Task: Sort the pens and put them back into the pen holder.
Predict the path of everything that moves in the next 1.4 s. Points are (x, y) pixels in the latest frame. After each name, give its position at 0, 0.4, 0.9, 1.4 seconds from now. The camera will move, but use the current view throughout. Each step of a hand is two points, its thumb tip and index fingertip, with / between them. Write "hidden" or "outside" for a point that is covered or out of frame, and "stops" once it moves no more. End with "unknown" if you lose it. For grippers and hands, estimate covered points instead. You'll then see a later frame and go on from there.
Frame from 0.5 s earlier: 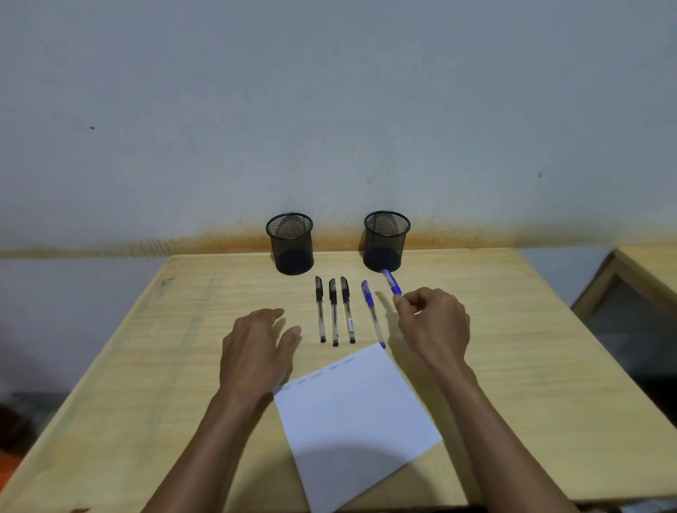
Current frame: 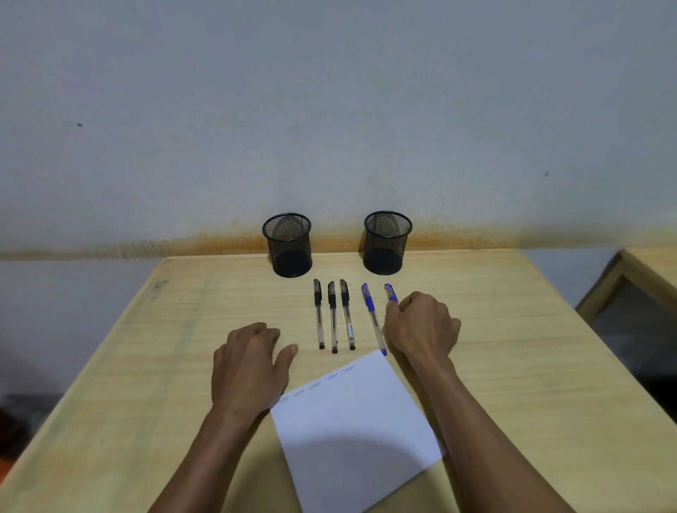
bunch of three black pens: (333, 314) (333, 314) (338, 285) (267, 163)
blue pen: (394, 299) (392, 292) (383, 288) (410, 170)
blue pen: (373, 317) (373, 317) (379, 297) (406, 175)
left hand: (290, 345)/(274, 350) (350, 310)/(312, 313) (333, 300)/(326, 285) (277, 146)/(288, 143)
right hand: (397, 298)/(404, 312) (370, 319)/(395, 306) (389, 308)/(393, 296) (389, 155)/(382, 172)

